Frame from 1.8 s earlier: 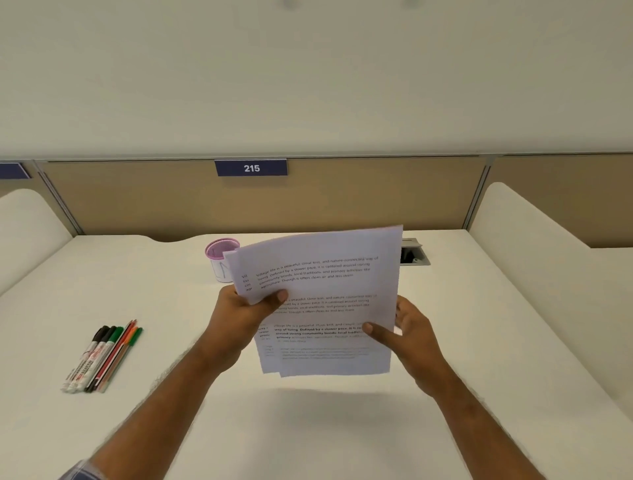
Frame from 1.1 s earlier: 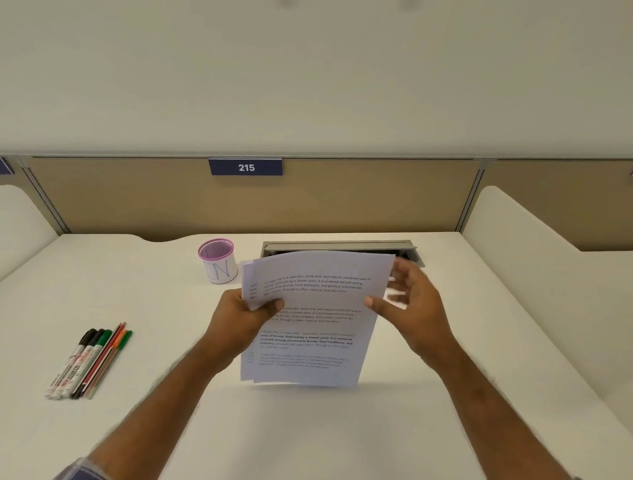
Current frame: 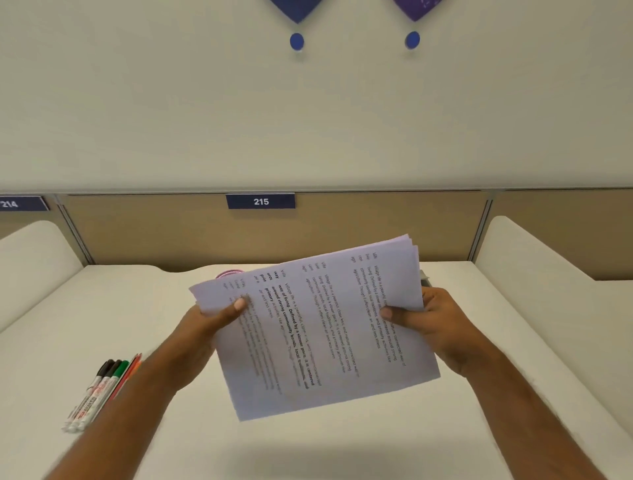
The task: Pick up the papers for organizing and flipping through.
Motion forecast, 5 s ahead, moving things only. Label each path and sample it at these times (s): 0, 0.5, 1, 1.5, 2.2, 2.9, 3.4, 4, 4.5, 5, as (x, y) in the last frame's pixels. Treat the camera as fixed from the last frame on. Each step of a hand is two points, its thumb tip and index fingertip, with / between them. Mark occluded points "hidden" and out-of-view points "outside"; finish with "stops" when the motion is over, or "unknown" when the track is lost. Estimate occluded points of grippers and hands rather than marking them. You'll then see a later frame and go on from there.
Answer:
stack of printed white papers: (321, 330) (327, 327) (332, 393) (334, 339) (337, 375) (339, 376) (337, 350) (356, 364) (342, 330) (325, 342)
left hand: (248, 303)/(255, 290) (264, 329)/(269, 318) (272, 361)/(280, 355) (277, 345)/(277, 334) (286, 383)/(284, 375) (288, 404)/(285, 395) (272, 349)/(269, 363) (300, 310)/(315, 307) (285, 328)/(259, 280) (292, 333)/(302, 325)
right hand: (383, 309)/(377, 299) (387, 339)/(386, 330) (391, 359)/(384, 357) (397, 344)/(393, 333) (386, 383)/(390, 375) (382, 412)/(387, 405) (398, 348)/(428, 308) (366, 337)/(355, 331) (367, 329)/(365, 314) (356, 344)/(353, 334)

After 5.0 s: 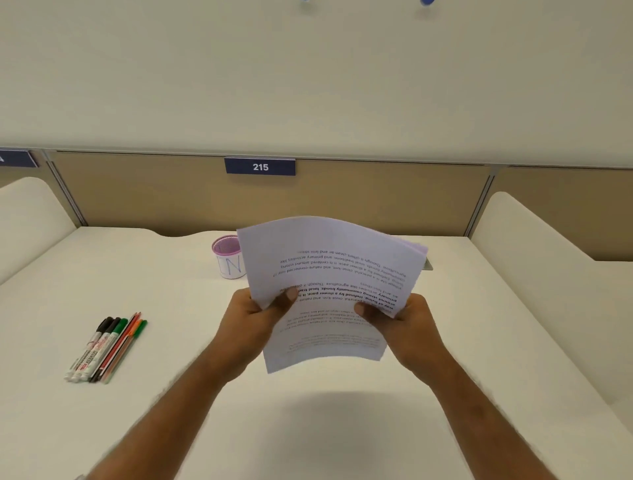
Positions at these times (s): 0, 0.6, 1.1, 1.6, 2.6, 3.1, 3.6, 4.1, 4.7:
stack of printed white papers: (327, 299) (330, 339) (334, 335) (331, 332) (329, 332) (333, 300) (336, 316) (340, 296) (330, 313)
left hand: (295, 289)/(305, 282) (300, 343)/(306, 339) (300, 348)/(307, 344) (297, 353)/(305, 348) (294, 365)/(303, 361) (264, 310)/(280, 312) (272, 303)/(288, 298) (261, 305)/(210, 263) (263, 306)/(269, 299)
right hand: (357, 303)/(355, 292) (356, 350)/(348, 345) (362, 353)/(355, 349) (358, 361)/(348, 356) (354, 369)/(346, 357) (386, 289)/(428, 250) (378, 289)/(370, 293) (404, 282)/(402, 279) (397, 308)/(396, 301)

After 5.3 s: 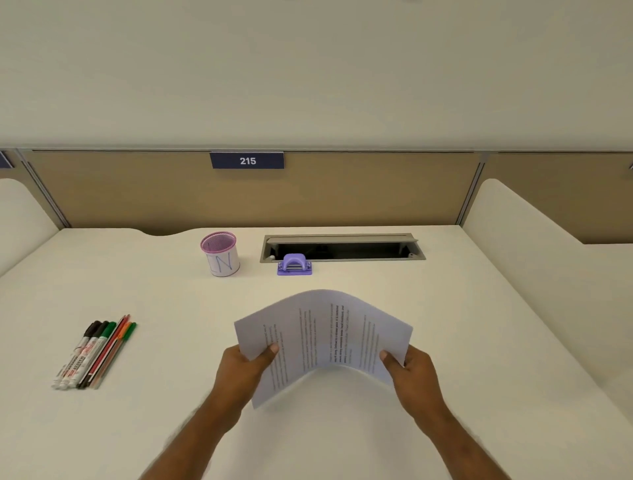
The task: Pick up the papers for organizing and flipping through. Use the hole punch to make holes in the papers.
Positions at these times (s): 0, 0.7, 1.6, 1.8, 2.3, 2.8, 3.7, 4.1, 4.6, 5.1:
stack of printed white papers: (323, 334) (325, 321) (321, 333) (323, 330) (322, 296) (335, 316) (333, 318) (334, 323) (355, 334) (356, 333)
left hand: (275, 345)/(273, 339) (274, 349)/(271, 338) (265, 355)/(264, 350) (271, 358)/(270, 348) (247, 294)/(252, 284) (292, 264)/(303, 262) (292, 297)/(303, 299) (299, 303)/(306, 306) (296, 301)/(295, 306) (296, 264)/(296, 257)
right hand: (383, 351)/(378, 344) (381, 353)/(379, 345) (379, 368)/(372, 361) (379, 372)/(374, 365) (388, 315)/(411, 286) (356, 295)/(353, 290) (375, 306)/(367, 299) (372, 322)/(364, 317) (383, 337)/(378, 335) (382, 331)/(379, 330)

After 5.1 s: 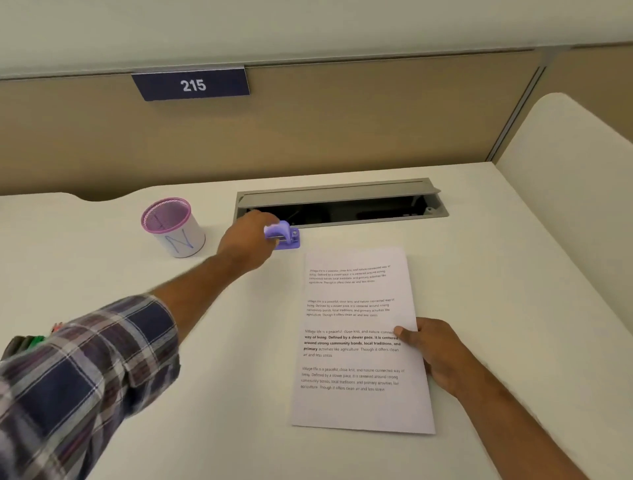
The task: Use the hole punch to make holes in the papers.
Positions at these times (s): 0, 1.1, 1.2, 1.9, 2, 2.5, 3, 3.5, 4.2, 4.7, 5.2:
stack of printed white papers: (359, 332) (360, 344) (362, 352) (373, 405) (374, 406) (363, 409) (350, 412) (349, 414) (346, 416) stops
purple hole punch: (282, 236) (255, 324) (254, 350) (269, 434) (271, 435) (273, 426) (275, 427) (277, 423) (277, 426) (275, 426) (274, 434)
left hand: (275, 240)/(276, 230) (251, 317)/(249, 317) (251, 340)/(248, 340) (263, 411)/(264, 425) (265, 413)/(268, 425) (258, 416)/(243, 401) (269, 418)/(260, 430) (255, 375)/(236, 372) (259, 354)/(242, 346) (252, 360)/(238, 346) (252, 362)/(240, 348)
right hand: (393, 329)/(388, 327) (395, 345)/(389, 340) (398, 354)/(392, 350) (414, 408)/(407, 402) (415, 410)/(409, 405) (403, 411)/(398, 405) (388, 411)/(384, 407) (387, 414)/(383, 410) (386, 414)/(381, 409) stops

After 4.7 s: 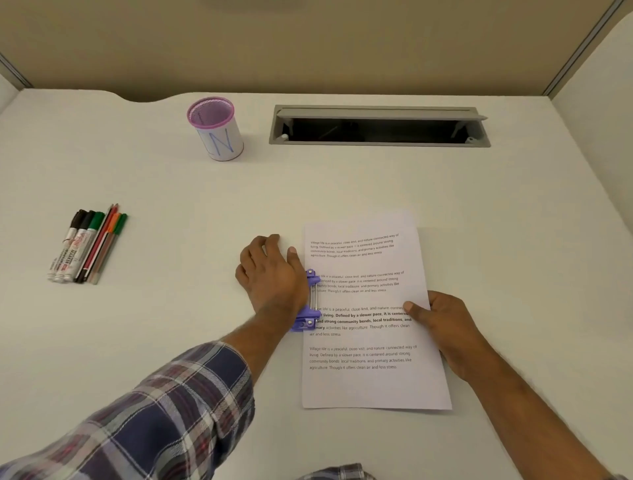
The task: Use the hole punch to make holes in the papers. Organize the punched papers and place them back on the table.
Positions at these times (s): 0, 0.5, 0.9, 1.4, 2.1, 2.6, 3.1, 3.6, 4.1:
stack of printed white papers: (368, 304) (367, 307) (369, 307) (367, 308) (380, 302) (424, 284) (436, 263) (479, 208) (475, 256)
purple hole punch: (307, 301) (308, 303) (310, 307) (309, 317) (306, 336) (338, 356) stops
left hand: (287, 252)/(274, 241) (286, 253)/(276, 243) (288, 251)/(277, 242) (300, 241)/(281, 242) (296, 286)/(286, 283) (289, 275)/(281, 274) (363, 226)/(353, 218) (395, 199)/(416, 184) (399, 232)/(415, 215)
right hand: (403, 304)/(398, 301) (403, 305)/(397, 301) (404, 305)/(400, 300) (403, 306)/(400, 303) (418, 305)/(414, 302) (465, 290)/(461, 283) (489, 269)/(476, 255) (547, 238)/(544, 224) (544, 253)/(547, 248)

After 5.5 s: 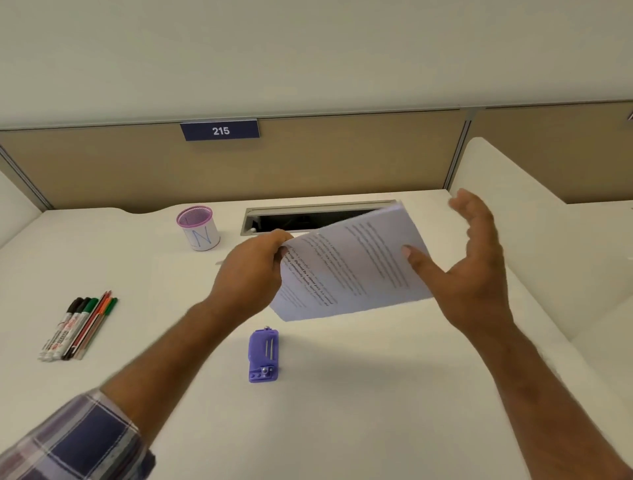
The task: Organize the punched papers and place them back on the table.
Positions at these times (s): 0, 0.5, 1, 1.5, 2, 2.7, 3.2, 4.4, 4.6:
stack of printed white papers: (341, 267) (354, 287) (353, 282) (363, 289) (362, 292) (370, 290) (327, 226) (345, 290) (360, 303)
left hand: (279, 244)/(292, 245) (287, 236)/(252, 187) (287, 257)/(291, 252) (303, 305)/(313, 298) (301, 315)/(307, 304) (303, 292)/(315, 295) (280, 268)/(281, 254) (293, 287)/(303, 281) (312, 307)/(317, 296)
right hand: (409, 245)/(456, 197) (414, 260)/(412, 254) (420, 271)/(419, 260) (416, 309)/(418, 300) (412, 318)/(415, 309) (413, 315)/(424, 296) (409, 300)/(410, 287) (396, 286)/(383, 267) (412, 314)/(394, 304)

